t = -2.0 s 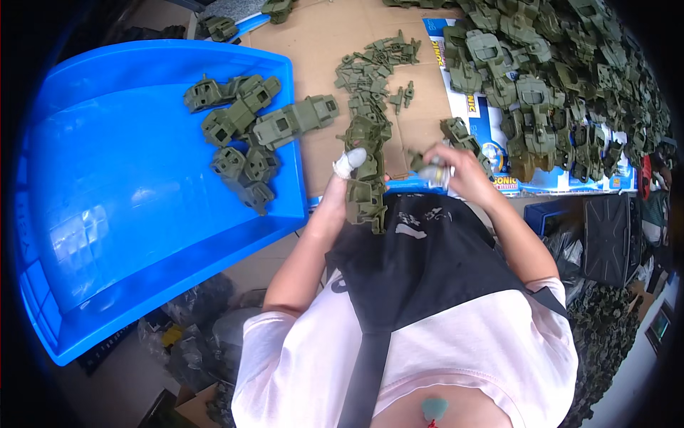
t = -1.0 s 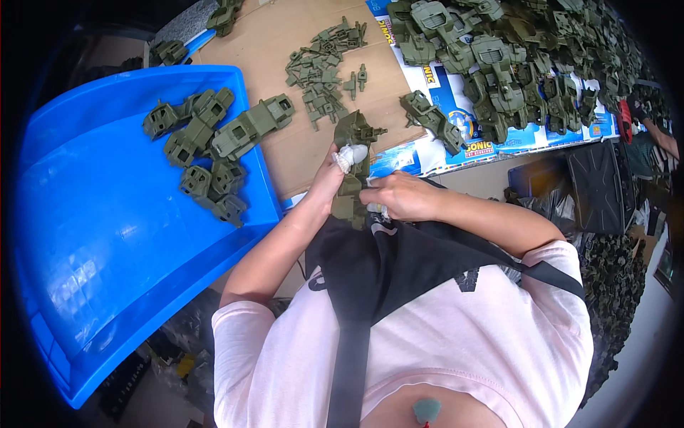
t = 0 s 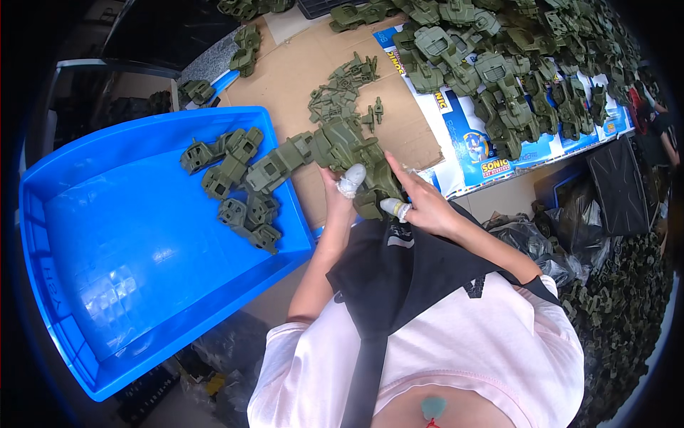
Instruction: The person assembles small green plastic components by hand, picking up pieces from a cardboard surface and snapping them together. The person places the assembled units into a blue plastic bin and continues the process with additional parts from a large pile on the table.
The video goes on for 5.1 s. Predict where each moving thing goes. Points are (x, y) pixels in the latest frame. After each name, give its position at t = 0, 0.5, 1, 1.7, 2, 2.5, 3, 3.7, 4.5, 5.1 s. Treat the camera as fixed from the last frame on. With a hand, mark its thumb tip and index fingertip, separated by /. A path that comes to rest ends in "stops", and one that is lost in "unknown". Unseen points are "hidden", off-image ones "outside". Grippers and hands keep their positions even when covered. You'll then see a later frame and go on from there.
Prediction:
green toy vehicle chassis: (344, 163) (339, 177) (380, 206) (375, 215) (383, 199) (381, 205) (368, 174) (464, 203) hidden hidden
green toy vehicle body shell: (369, 166) (349, 173) (398, 200) (397, 209) (384, 211) (376, 210) (379, 170) (467, 194) hidden hidden
green toy vehicle body shell: (280, 163) (280, 163) (280, 163) (280, 163) (280, 163) (280, 163) (280, 163) (280, 163) (351, 173) (345, 181)
left hand: (362, 167)/(329, 144) (353, 171)/(332, 153) (389, 201)/(396, 148) (387, 219)/(410, 182) (363, 220)/(343, 175) (382, 226)/(363, 188) (369, 180)/(340, 139) (439, 217)/(429, 152) (321, 182)/(327, 164) (337, 217)/(318, 164)
right hand: (387, 205)/(391, 150) (391, 200)/(386, 152) (425, 203)/(407, 169) (422, 212)/(412, 185) (432, 211)/(424, 176) (389, 221)/(358, 179) (396, 171)/(400, 113) (493, 212)/(494, 178) (422, 175)/(385, 135) (404, 178)/(410, 115)

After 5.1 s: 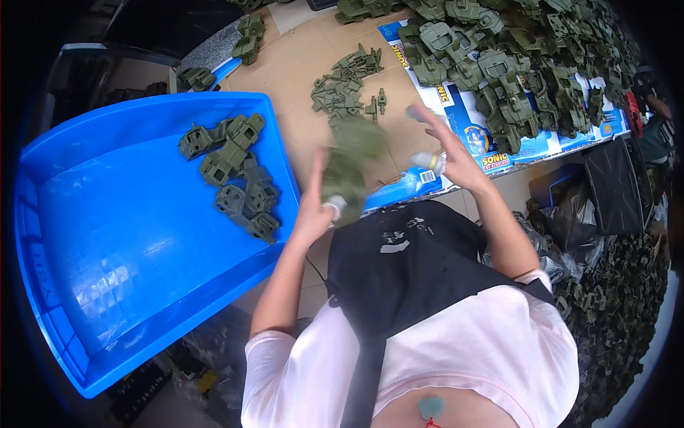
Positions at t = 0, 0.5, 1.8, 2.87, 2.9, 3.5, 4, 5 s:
green toy vehicle body shell: (351, 166) (443, 123) (448, 125) (448, 125) (448, 125) (448, 125) (396, 138) (357, 155)
green toy vehicle chassis: (346, 180) (302, 181) (345, 196) (347, 182) (348, 182) (355, 180) (355, 159) (347, 163)
left hand: (341, 203)/(323, 148) (300, 193)/(302, 168) (360, 195)/(353, 161) (338, 158)/(354, 158) (341, 157)/(357, 157) (344, 169)/(359, 171) (348, 155)/(350, 140) (361, 165)/(330, 139)
right hand: (412, 163)/(419, 103) (453, 155)/(456, 120) (385, 166)/(370, 160) (392, 200)/(374, 198) (392, 202)/(374, 201) (393, 196)/(376, 183) (406, 183)/(413, 142) (400, 176)/(386, 158)

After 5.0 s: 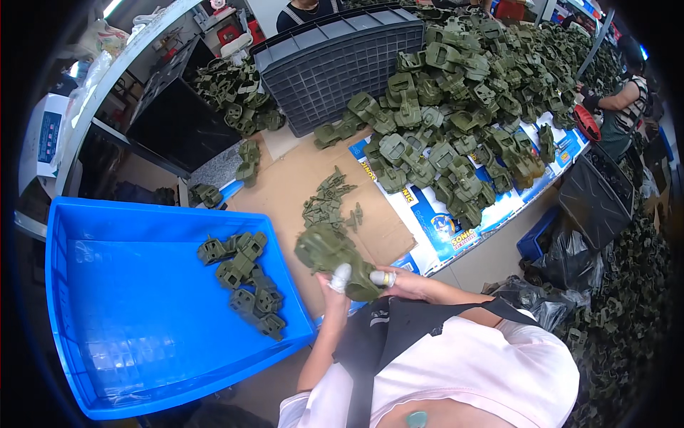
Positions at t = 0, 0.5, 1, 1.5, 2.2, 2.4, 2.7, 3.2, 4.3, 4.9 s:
green toy vehicle body shell: (340, 260) (380, 299) (378, 299) (375, 290) (369, 298) (369, 287) (358, 271) (390, 268) hidden hidden
green toy vehicle chassis: (333, 267) (364, 302) (363, 301) (367, 284) (372, 294) (372, 284) (358, 275) (391, 277) hidden hidden
green toy vehicle body shell: (242, 260) (242, 260) (242, 260) (242, 260) (242, 260) (242, 260) (242, 260) (242, 260) (239, 261) (341, 278)
left hand: (343, 267)/(318, 250) (378, 305)/(379, 272) (366, 307)/(383, 276) (360, 303)/(350, 258) (368, 315)/(353, 280) (365, 300)/(342, 263) (329, 261)/(320, 237) (387, 278)/(377, 255) (255, 273)/(219, 270) (297, 310)/(301, 298)
right hand: (375, 270)/(365, 259) (396, 299)/(384, 275) (402, 298)/(385, 279) (404, 290)/(388, 267) (371, 299)/(339, 273) (366, 285)/(339, 259) (366, 244)/(351, 224) (408, 271)/(389, 234) (508, 186)/(519, 162) (353, 250)/(334, 241)

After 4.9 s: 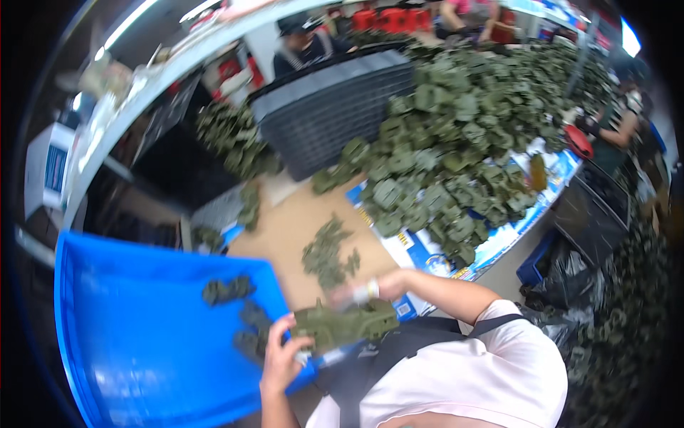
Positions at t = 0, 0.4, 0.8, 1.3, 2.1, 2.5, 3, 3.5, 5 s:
green toy vehicle body shell: (344, 323) (345, 290) (404, 265) (396, 267) (371, 274) stops
green toy vehicle chassis: (344, 336) (331, 298) (290, 320) (295, 317) (339, 305) (341, 314) (344, 316) (325, 294) (363, 324)
small green plastic part: hidden hidden hidden hidden (353, 275) (356, 283) (359, 284) (337, 261) hidden
left hand: (301, 349)/(306, 339) (359, 314)/(319, 294) (278, 322)/(294, 306) (277, 316)/(296, 302) (326, 296)/(342, 273) (349, 311)/(340, 283) (358, 316)/(349, 288) (320, 282)/(317, 271) (359, 302)/(366, 300)
right hand: (356, 294)/(338, 285) (361, 314)/(359, 276) (425, 290)/(421, 263) (352, 238)/(341, 233) (360, 286)/(360, 278) (378, 288)/(361, 285) (385, 291)/(363, 285) (355, 262)/(343, 255) (396, 334)/(381, 336)

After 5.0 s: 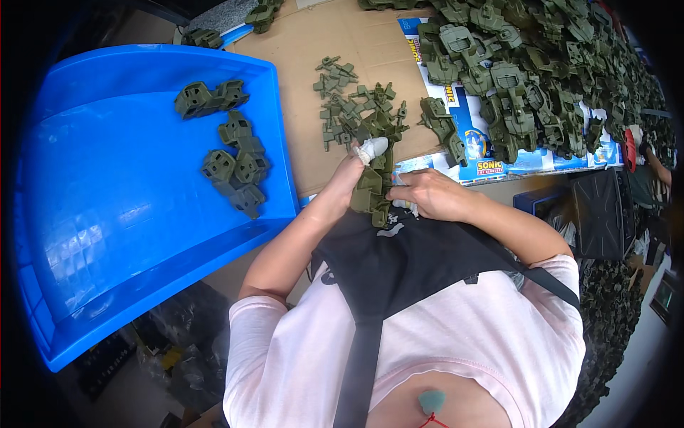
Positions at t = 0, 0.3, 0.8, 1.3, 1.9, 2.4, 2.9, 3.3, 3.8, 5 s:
green toy vehicle body shell: (444, 129) (444, 129) (437, 124) (363, 126) (394, 159) (388, 188) (386, 192) (378, 187) (385, 190) (381, 180)
green toy vehicle chassis: (374, 173) (374, 176) (334, 134) (341, 129) (370, 160) (364, 190) (363, 192) (361, 192) (365, 187) (389, 174)
left hand: (378, 143)/(385, 144) (375, 145)/(378, 144) (335, 127)/(330, 114) (363, 132)/(342, 110) (391, 172)/(400, 114) (372, 195)/(397, 160) (373, 199)/(398, 162) (369, 205)/(374, 166) (376, 195)/(395, 158) (367, 200)/(362, 161)
right hand: (415, 200)/(396, 196) (412, 202)/(391, 199) (442, 163)/(450, 129) (385, 183)/(385, 129) (418, 173)/(405, 133) (412, 189)/(396, 164) (407, 194)/(394, 169) (402, 190)/(396, 158) (407, 195)/(398, 163) (381, 200)/(359, 154)

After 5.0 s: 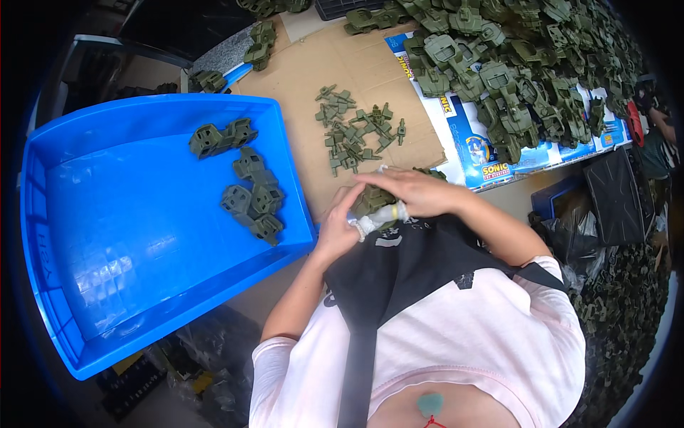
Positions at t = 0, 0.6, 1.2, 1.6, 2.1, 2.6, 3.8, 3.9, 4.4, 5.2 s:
green toy vehicle body shell: (383, 199) (374, 175) (412, 192) hidden hidden hidden hidden hidden hidden hidden
green toy vehicle chassis: (391, 193) (363, 179) (407, 205) hidden hidden hidden hidden hidden hidden hidden
green toy vehicle body shell: (222, 137) (222, 137) (222, 137) (222, 137) (215, 144) (381, 174) (452, 133) stops
green toy vehicle chassis: hidden hidden hidden hidden hidden (378, 195) (308, 191) (323, 182) (310, 196) (348, 205)
small green plastic part: hidden hidden hidden hidden hidden hidden (395, 151) (400, 147) (396, 150) (396, 206)
left hand: (373, 219)/(365, 183) (366, 187)/(336, 134) (390, 221)/(356, 152) (335, 159)/(290, 132) (209, 166)/(192, 142) (337, 190)/(325, 176) (292, 179)/(314, 167) (313, 171)/(316, 155) (293, 183)/(303, 167) (341, 180)/(340, 167)
right hand: (385, 218)/(360, 177) (386, 181)/(388, 115) (445, 207)/(444, 168) (570, 125)/(585, 115) (526, 134)/(544, 113) (423, 176)/(391, 146) (406, 135)/(399, 122) (411, 139)/(406, 125) (408, 150)/(398, 135) (431, 205)/(414, 201)

